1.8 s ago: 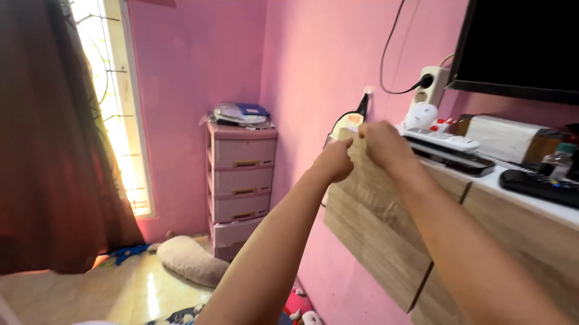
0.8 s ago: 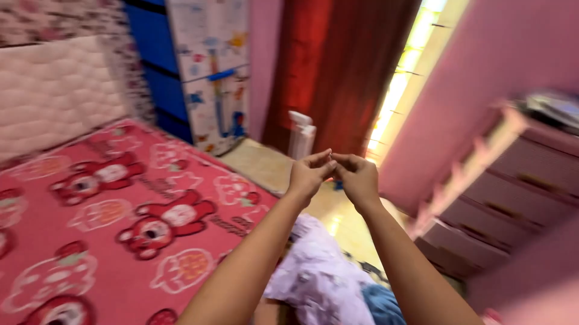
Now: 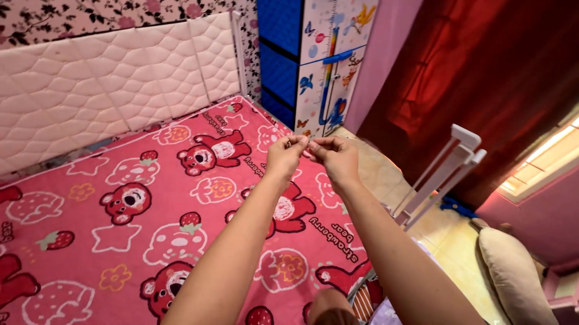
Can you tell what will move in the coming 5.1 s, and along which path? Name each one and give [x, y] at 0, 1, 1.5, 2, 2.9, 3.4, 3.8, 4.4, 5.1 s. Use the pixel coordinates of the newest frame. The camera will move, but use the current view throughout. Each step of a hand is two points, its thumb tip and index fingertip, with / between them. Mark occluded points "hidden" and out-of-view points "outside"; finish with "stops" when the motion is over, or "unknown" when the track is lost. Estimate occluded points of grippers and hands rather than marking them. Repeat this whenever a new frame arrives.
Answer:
small metal safety pin: [308, 140] [262, 61] [232, 46] [33, 52] outside outside outside outside hidden
small metal safety pin: [289, 144] [263, 88] hidden hidden hidden hidden outside hidden hidden
left hand: [306, 138]/[307, 140] [264, 71]/[266, 71] [227, 46]/[232, 48] [19, 46]/[19, 49] outside outside outside outside outside
right hand: [314, 142]/[314, 140] [264, 58]/[263, 56] [238, 47]/[236, 50] [45, 59]/[42, 57] outside outside outside outside outside

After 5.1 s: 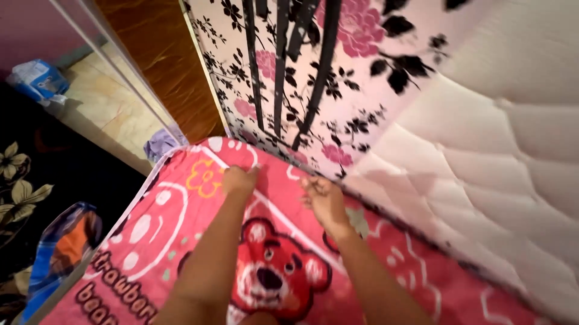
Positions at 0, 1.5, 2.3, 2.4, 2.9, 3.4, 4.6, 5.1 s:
pink strawberry bear bed sheet: [280, 262] [245, 215] [245, 238] [245, 234] [240, 230] [236, 234] [244, 236] [243, 235]
small metal safety pin: hidden [246, 139] [246, 141] [246, 139] [247, 134] [228, 123] [234, 132] [235, 137]
left hand: [255, 167]/[244, 174] [212, 150]/[211, 146] [227, 137]/[220, 137] [228, 136]/[222, 137] [225, 137]/[227, 140] [229, 138]/[231, 140] [232, 136]/[232, 147] [231, 139]/[232, 149]
right hand: [305, 181]/[301, 182] [247, 141]/[248, 142] [247, 141]/[251, 146] [248, 142]/[251, 145] [247, 138]/[249, 141] [231, 125]/[236, 129] [236, 128]/[236, 136] [241, 133]/[239, 138]

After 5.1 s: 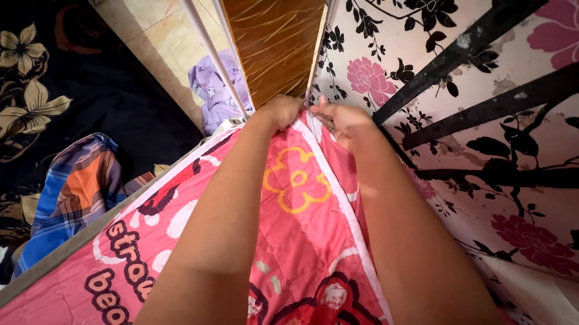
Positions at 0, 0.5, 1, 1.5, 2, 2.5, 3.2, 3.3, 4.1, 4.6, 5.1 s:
pink strawberry bear bed sheet: [285, 248] [287, 245] [288, 246] [286, 249] [290, 244] [290, 248] [294, 249] [295, 248] [297, 251] [295, 250] [289, 265]
small metal safety pin: [311, 103] [312, 107] [317, 101] [314, 108] [315, 108] [319, 96] [318, 107] [318, 107] [317, 108] [317, 122] [317, 140]
left hand: [303, 103]/[300, 117] [302, 110]/[304, 113] [299, 112]/[304, 114] [300, 113]/[306, 116] [301, 113]/[308, 115] [299, 113]/[302, 114] [303, 111]/[304, 115] [304, 111]/[304, 115] [307, 112]/[309, 115] [308, 112]/[314, 115] [314, 146]/[311, 131]
right hand: [322, 99]/[316, 106] [321, 104]/[315, 113] [325, 99]/[321, 105] [324, 103]/[323, 111] [320, 108]/[316, 115] [327, 94]/[324, 95] [327, 101]/[321, 107] [333, 103]/[326, 108] [337, 106]/[334, 105] [350, 112]/[342, 108] [331, 144]/[322, 140]

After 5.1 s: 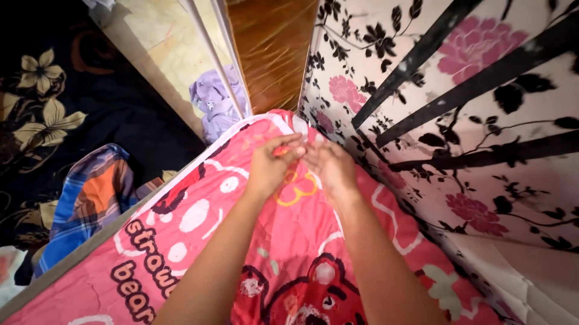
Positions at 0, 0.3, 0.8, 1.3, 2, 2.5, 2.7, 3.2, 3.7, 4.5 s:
pink strawberry bear bed sheet: [280, 253] [280, 253] [280, 253] [288, 237] [287, 231] [289, 235] stops
small metal safety pin: [307, 144] [309, 159] [308, 150] hidden hidden [314, 122] [313, 121] [312, 122] [309, 123] [307, 123]
left hand: [303, 148]/[301, 135] [307, 154]/[310, 151] [303, 138]/[300, 140] [306, 113]/[302, 114] [306, 113]/[302, 116] [302, 117]/[297, 121] [303, 122]/[299, 121] [297, 122]/[297, 122] stops
right hand: [319, 146]/[311, 143] [320, 162]/[314, 164] [321, 153]/[320, 155] [318, 109]/[324, 109] [315, 104]/[318, 105] [320, 120]/[318, 124] [317, 122]/[316, 122] [318, 126]/[317, 122] [315, 126]/[312, 124] [315, 129]/[309, 125]

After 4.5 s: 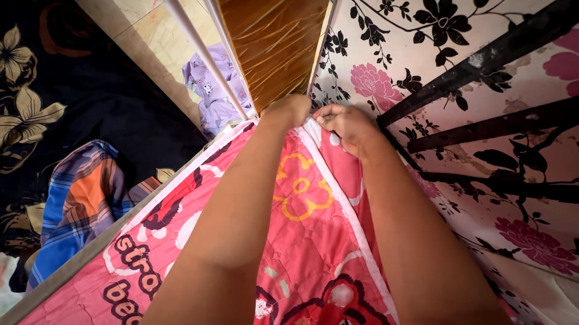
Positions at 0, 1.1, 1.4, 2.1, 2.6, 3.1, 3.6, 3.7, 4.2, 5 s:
pink strawberry bear bed sheet: [289, 253] [288, 252] [289, 253] [291, 252] [288, 252] [291, 256] [293, 261] [292, 265] outside outside
left hand: [300, 118]/[300, 115] [301, 109]/[302, 111] [308, 105]/[305, 106] [312, 111]/[302, 112] [316, 108]/[309, 111] [319, 105]/[310, 110] [315, 93]/[312, 86] [310, 95]/[308, 85] [293, 284]/[292, 244] outside
right hand: [321, 123]/[314, 118] [317, 121]/[311, 114] [314, 117]/[311, 113] [320, 116]/[319, 108] [321, 114]/[313, 111] [324, 111]/[315, 109] [317, 108]/[320, 88] [317, 116]/[319, 92] outside/[352, 318] outside

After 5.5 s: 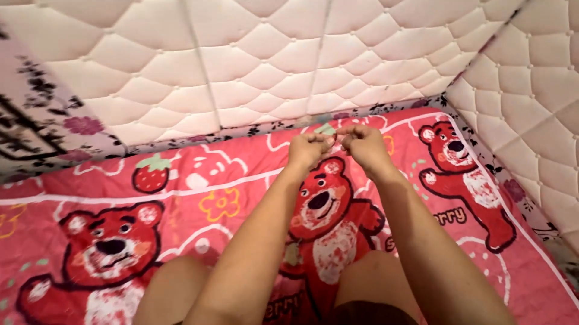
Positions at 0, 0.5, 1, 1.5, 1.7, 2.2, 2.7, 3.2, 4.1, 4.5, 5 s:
pink strawberry bear bed sheet: [271, 230] [271, 230] [271, 230] [271, 230] [271, 230] [271, 230] [271, 230] [271, 230] [271, 230] [271, 230] [413, 177]
small metal safety pin: [334, 135] [370, 125] [395, 123] [406, 131] [413, 132] [427, 135] [427, 130] [437, 129] [437, 128] [434, 125] [428, 131]
left hand: [330, 140]/[331, 140] [365, 128]/[364, 127] [389, 124]/[386, 125] [403, 127]/[401, 128] [408, 131]/[407, 133] [415, 129]/[413, 117] [413, 131]/[417, 123] [412, 132]/[417, 120] [434, 124]/[434, 128] [431, 127]/[433, 128] [427, 126]/[429, 129]
right hand: [339, 139]/[336, 135] [377, 118]/[373, 117] [400, 119]/[396, 119] [412, 128]/[408, 127] [422, 128]/[419, 126] [436, 136]/[433, 135] [436, 130]/[431, 131] [446, 130]/[435, 132] [442, 129]/[435, 130] [438, 126]/[439, 120] [438, 126]/[438, 123]

